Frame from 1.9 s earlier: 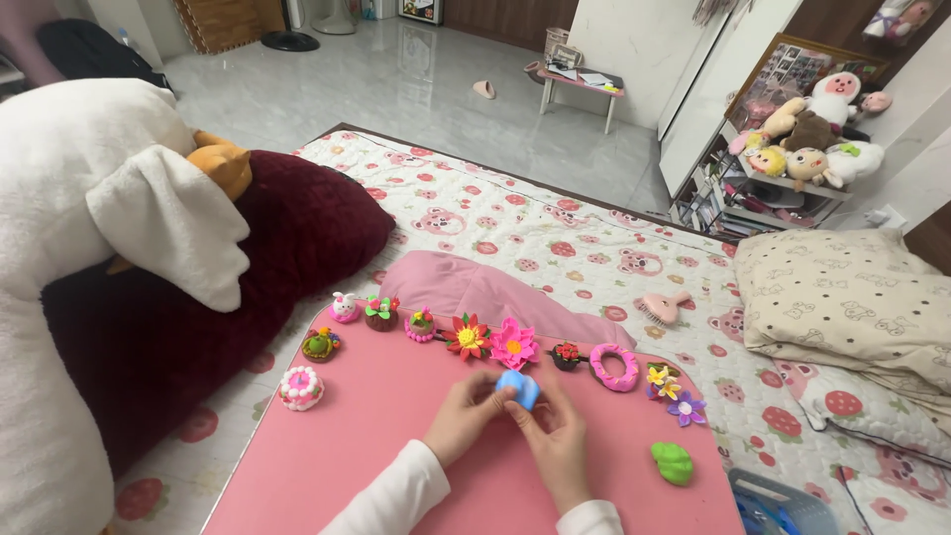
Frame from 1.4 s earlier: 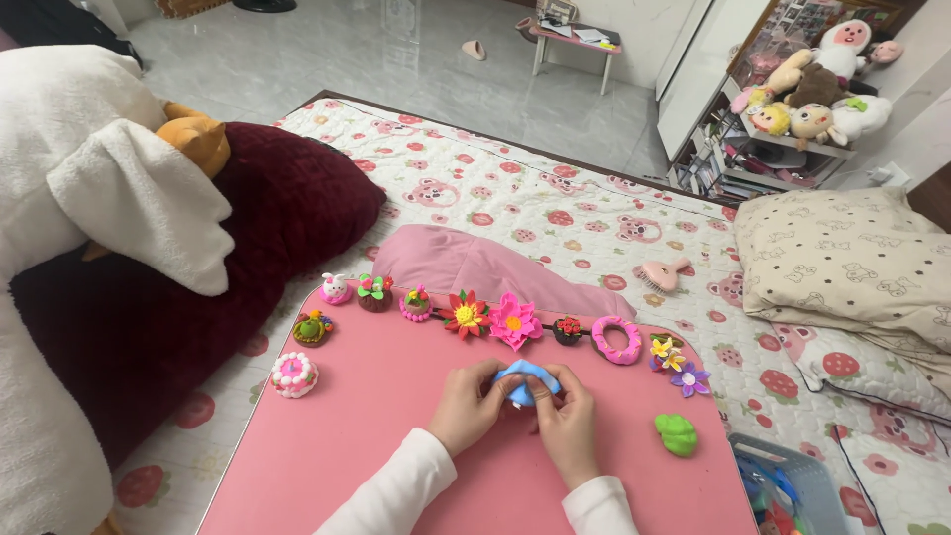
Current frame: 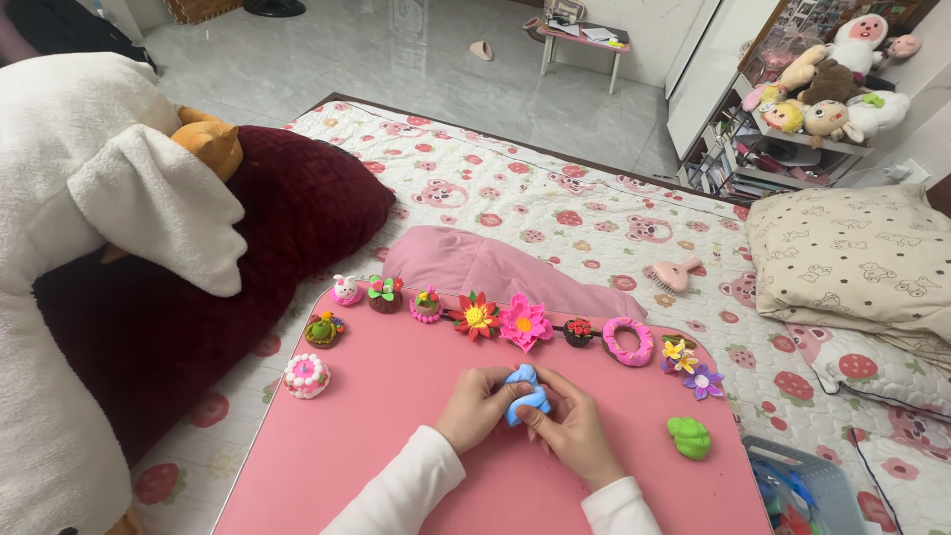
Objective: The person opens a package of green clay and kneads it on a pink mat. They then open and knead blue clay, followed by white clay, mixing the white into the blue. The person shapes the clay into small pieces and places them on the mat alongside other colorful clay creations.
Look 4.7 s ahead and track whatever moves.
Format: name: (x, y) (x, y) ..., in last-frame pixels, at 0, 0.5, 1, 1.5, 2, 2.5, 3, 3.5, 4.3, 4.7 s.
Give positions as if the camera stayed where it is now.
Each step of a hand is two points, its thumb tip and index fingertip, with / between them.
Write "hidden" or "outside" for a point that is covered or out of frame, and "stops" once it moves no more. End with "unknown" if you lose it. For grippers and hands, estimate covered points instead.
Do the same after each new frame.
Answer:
light blue clay lump: (525, 395) (540, 389) (561, 382) (575, 386) (540, 387) (543, 391) (642, 368) (538, 377) (543, 380) (559, 379)
left hand: (531, 381)/(532, 401) (552, 421)/(532, 418) (543, 403)/(526, 425) (533, 386)/(534, 410) (539, 407)/(536, 394) (532, 383)/(524, 397) (513, 370)/(519, 379) (544, 400)/(541, 356) (529, 386)/(527, 390) (531, 386)/(525, 396)
right hand: (519, 407)/(522, 366) (541, 376)/(535, 386) (573, 366)/(567, 384) (613, 377)/(601, 375) (537, 387)/(531, 365) (546, 376)/(541, 389) (646, 362)/(646, 355) (549, 381)/(544, 365) (537, 386)/(535, 372) (569, 370)/(565, 371)

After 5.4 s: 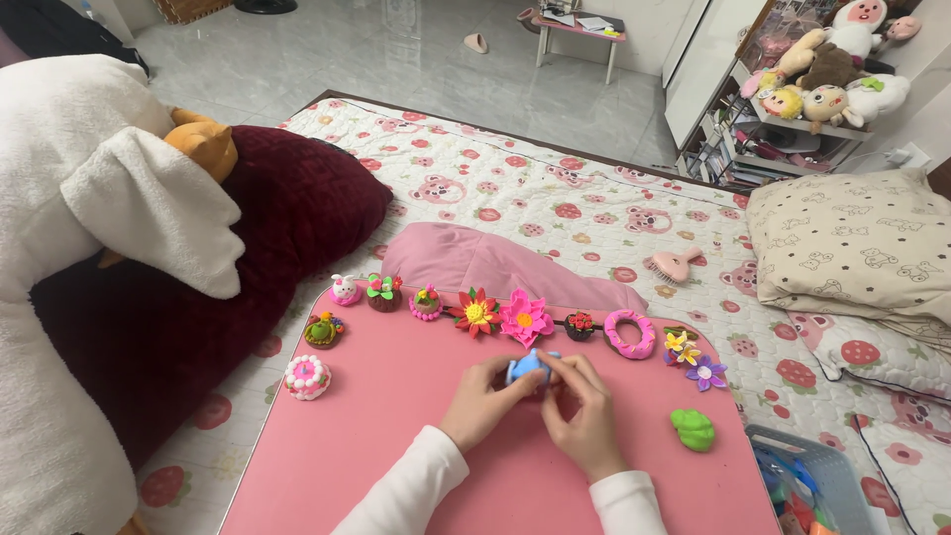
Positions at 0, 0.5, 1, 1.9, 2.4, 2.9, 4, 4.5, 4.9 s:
light blue clay lump: (528, 369) (538, 380) (610, 370) (545, 379) (537, 380) (530, 378) (548, 385) (530, 360) (540, 370)
left hand: (537, 372)/(542, 375) (533, 374)/(538, 376) (515, 365)/(530, 350) (536, 378)/(524, 393) (522, 385)/(532, 353) (543, 396)/(541, 366) (540, 392)/(525, 392) (520, 367)/(518, 370) (538, 386)/(537, 380)
right hand: (549, 386)/(538, 351) (546, 374)/(546, 369) (619, 364)/(620, 354) (557, 380)/(555, 375) (549, 391)/(550, 355) (543, 395)/(533, 347) (558, 370)/(557, 379) (613, 356)/(605, 347) (540, 374)/(545, 346)

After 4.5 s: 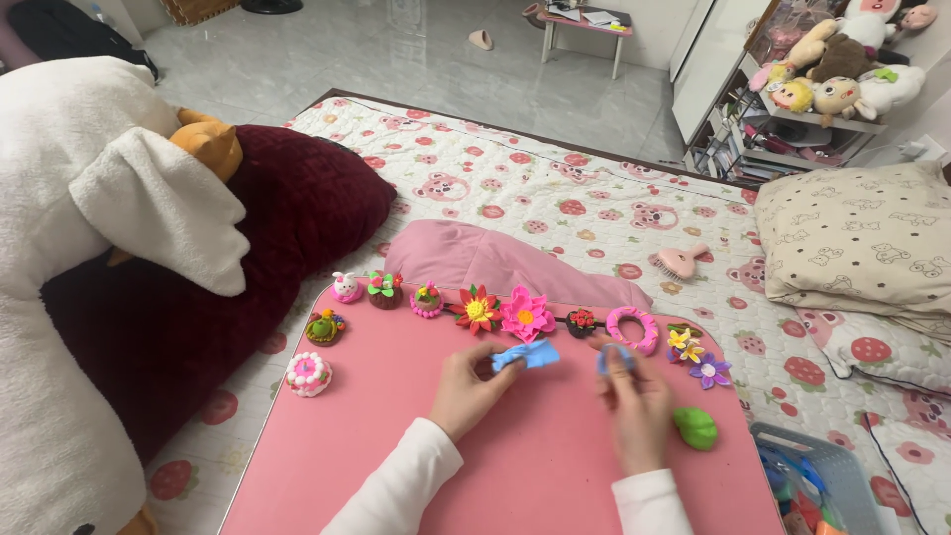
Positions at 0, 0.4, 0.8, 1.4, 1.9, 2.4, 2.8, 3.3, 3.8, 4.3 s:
light blue clay lump: (529, 355) (539, 365) (551, 371) (542, 373) (531, 355) (534, 363) (534, 368) (553, 364) (527, 350) (539, 364)
left hand: (519, 362)/(517, 365) (537, 381)/(537, 375) (541, 381)/(536, 389) (543, 383)/(539, 377) (534, 368)/(542, 368) (532, 362)/(543, 361) (531, 366)/(539, 370) (531, 367)/(536, 369) (528, 359)/(542, 356) (536, 375)/(530, 371)
right hand: (613, 351)/(605, 342) (539, 369)/(544, 341) (554, 370)/(565, 378) (550, 377)/(555, 355) (544, 364)/(547, 346) (540, 368)/(541, 362) (543, 372)/(546, 367) (571, 363)/(579, 358) (535, 377)/(531, 355) (543, 364)/(538, 364)

